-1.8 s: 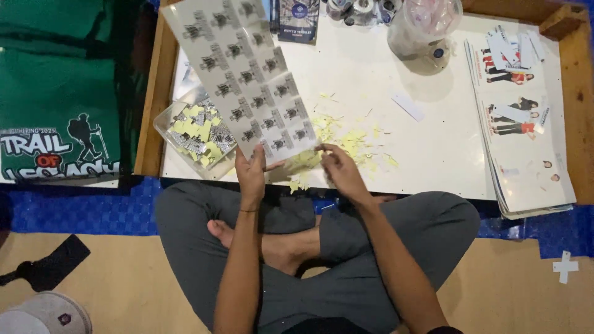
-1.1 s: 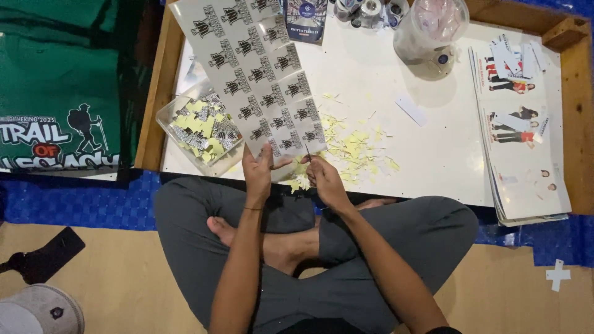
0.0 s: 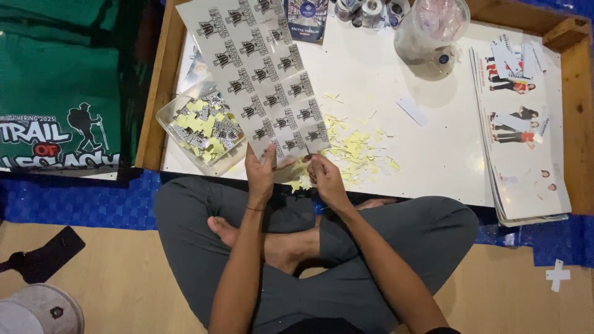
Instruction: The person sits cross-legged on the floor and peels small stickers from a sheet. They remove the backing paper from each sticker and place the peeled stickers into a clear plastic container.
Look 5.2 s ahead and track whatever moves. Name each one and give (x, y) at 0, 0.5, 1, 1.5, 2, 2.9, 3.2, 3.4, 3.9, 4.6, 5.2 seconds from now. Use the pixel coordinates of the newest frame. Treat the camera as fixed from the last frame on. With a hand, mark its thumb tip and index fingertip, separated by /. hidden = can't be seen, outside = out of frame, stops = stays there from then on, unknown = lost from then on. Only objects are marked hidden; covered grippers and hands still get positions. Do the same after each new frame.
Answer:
printed logo sticker sheet: (260, 76) (267, 78) (275, 80) (276, 80) (275, 80) (277, 81) (288, 84) (289, 85) (290, 85) (301, 89) (295, 87)
small dark thread snips: (309, 156) (312, 158) (314, 161) (314, 161) (314, 161) (315, 152) hidden hidden hidden hidden (327, 138)
left hand: (271, 147)/(258, 131) (287, 152)/(268, 133) (290, 153)/(274, 138) (291, 154)/(275, 139) (291, 154)/(273, 136) (292, 154)/(275, 140) (296, 158)/(282, 141) (298, 158)/(284, 141) (300, 160)/(287, 143) (304, 163)/(292, 148) (302, 161)/(288, 144)
right hand: (314, 156)/(302, 164) (317, 155)/(308, 156) (318, 153)/(314, 162) (319, 152)/(315, 162) (319, 152)/(314, 162) (319, 152)/(309, 151) (323, 149)/(316, 144) (323, 148)/(315, 145) (325, 147)/(317, 144) (329, 144)/(321, 151) (332, 137)/(324, 149)

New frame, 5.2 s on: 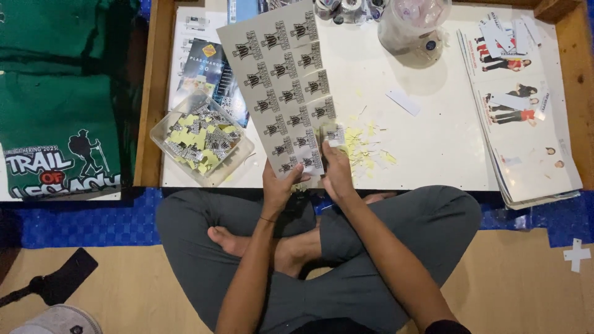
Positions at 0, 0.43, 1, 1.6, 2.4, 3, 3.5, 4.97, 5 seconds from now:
printed logo sticker sheet: (286, 96) (284, 96) (281, 95) (294, 101) (300, 102) (306, 105) (306, 106) (300, 100) (300, 100)
small dark thread snips: (322, 142) (319, 142) (317, 138) (320, 137) hidden hidden hidden (326, 124) (326, 123)
left hand: (300, 166)/(286, 151) (299, 167)/(286, 154) (298, 167)/(286, 155) (303, 171)/(292, 160) (305, 172)/(294, 160) (309, 174)/(297, 161) (309, 175)/(298, 162) (306, 171)/(293, 160) (306, 172)/(293, 160)
right hand: (327, 140)/(320, 153) (323, 142)/(313, 145) (319, 145)/(311, 141) (323, 139)/(312, 147) (324, 135)/(315, 140) (326, 129)/(326, 146) (327, 130)/(326, 146) (328, 125)/(318, 121) (328, 124)/(318, 121)

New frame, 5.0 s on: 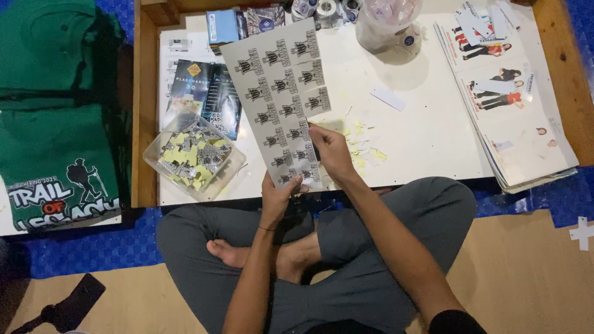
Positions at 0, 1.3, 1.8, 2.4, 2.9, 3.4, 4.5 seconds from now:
printed logo sticker sheet: (286, 110) (294, 117) (296, 118) (295, 117) (287, 113) (298, 121) (295, 141)
small dark thread snips: (311, 130) (321, 140) (321, 140) (321, 140) (321, 127) (325, 130) (318, 146)
left hand: (299, 178)/(287, 168) (303, 184)/(292, 172) (304, 186)/(293, 173) (302, 183)/(291, 171) (301, 181)/(289, 169) (310, 188)/(299, 175) (297, 177)/(291, 165)
right hand: (313, 130)/(304, 129) (307, 113)/(313, 132) (310, 112)/(318, 135) (312, 117)/(313, 131) (321, 117)/(311, 113) (325, 108)/(313, 117) (311, 124)/(309, 137)

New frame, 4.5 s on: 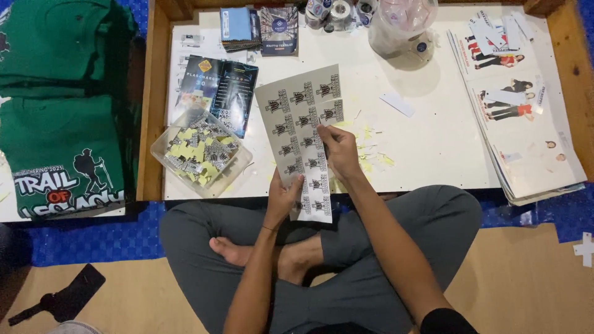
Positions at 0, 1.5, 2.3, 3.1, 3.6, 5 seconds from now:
printed logo sticker sheet: (303, 141) (307, 146) (298, 145) (309, 147) (315, 154) (312, 165)
small dark thread snips: (326, 147) (331, 143) (331, 138) (336, 135) (337, 137) (336, 140)
left hand: (303, 177)/(297, 164) (307, 182)/(300, 162) (303, 180)/(297, 165) (310, 182)/(305, 167) (315, 190)/(307, 171) (311, 183)/(306, 165)
right hand: (320, 124)/(317, 138) (320, 119)/(321, 124) (324, 120)/(325, 128) (332, 113)/(327, 110) (331, 112)/(329, 119) (324, 117)/(328, 118)

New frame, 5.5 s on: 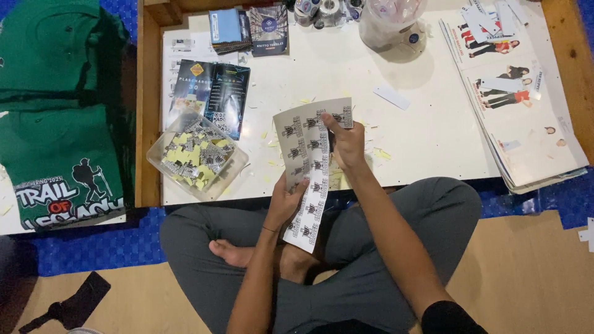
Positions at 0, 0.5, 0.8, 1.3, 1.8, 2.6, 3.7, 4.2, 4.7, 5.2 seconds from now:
printed logo sticker sheet: (310, 167) (312, 169) (312, 169) (295, 164) (276, 163) (511, 80) (484, 104) stops
small dark thread snips: (331, 138) (335, 135) (336, 133) (338, 136) (334, 142) (512, 99) (325, 159) (327, 167) (318, 163) (312, 173)
bunch of trimmed yellow-backed stickers: hidden hidden hidden hidden hidden (301, 197) (296, 197) (295, 197) (291, 188) (293, 192)
square logo sticker: hidden (344, 113) (344, 115) (342, 119) (311, 146) (311, 146) (311, 149) (304, 172) (286, 163) (294, 168)
left hand: (308, 183)/(303, 167) (308, 185)/(306, 168) (307, 185)/(305, 168) (297, 176)/(290, 162) (281, 172)/(271, 159) (298, 186)/(300, 180) (291, 180)/(294, 175) (297, 173)/(294, 166) (288, 169)/(281, 162) (286, 168)/(284, 161)
right hand: (320, 114)/(325, 115) (327, 110)/(333, 113) (326, 108)/(332, 117) (327, 116)/(331, 126) (335, 161)/(330, 130) (495, 94)/(516, 76) (313, 168)/(316, 152) (312, 168)/(312, 163) (308, 157)/(300, 162) (295, 180)/(305, 182)

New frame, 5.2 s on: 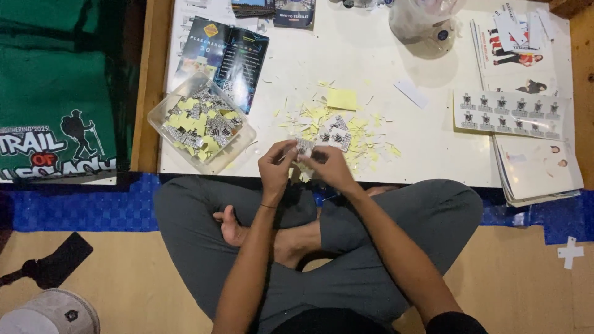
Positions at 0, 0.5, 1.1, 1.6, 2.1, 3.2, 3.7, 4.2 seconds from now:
small dark thread snips: (319, 156) (322, 152) (332, 145) (308, 150) stops
left hand: (296, 147)/(295, 140) (308, 158)/(300, 145) (299, 146)/(299, 148) (297, 149)/(294, 145) (297, 148)/(295, 144) (298, 147)/(296, 146) (301, 148)/(299, 152) (305, 152)/(301, 149)
right hand: (302, 161)/(311, 164) (303, 152)/(305, 146) (322, 138)/(313, 139) (312, 148)/(309, 164) (311, 148)/(308, 165) (310, 147)/(309, 166) (311, 148)/(308, 165) (312, 147)/(319, 126)

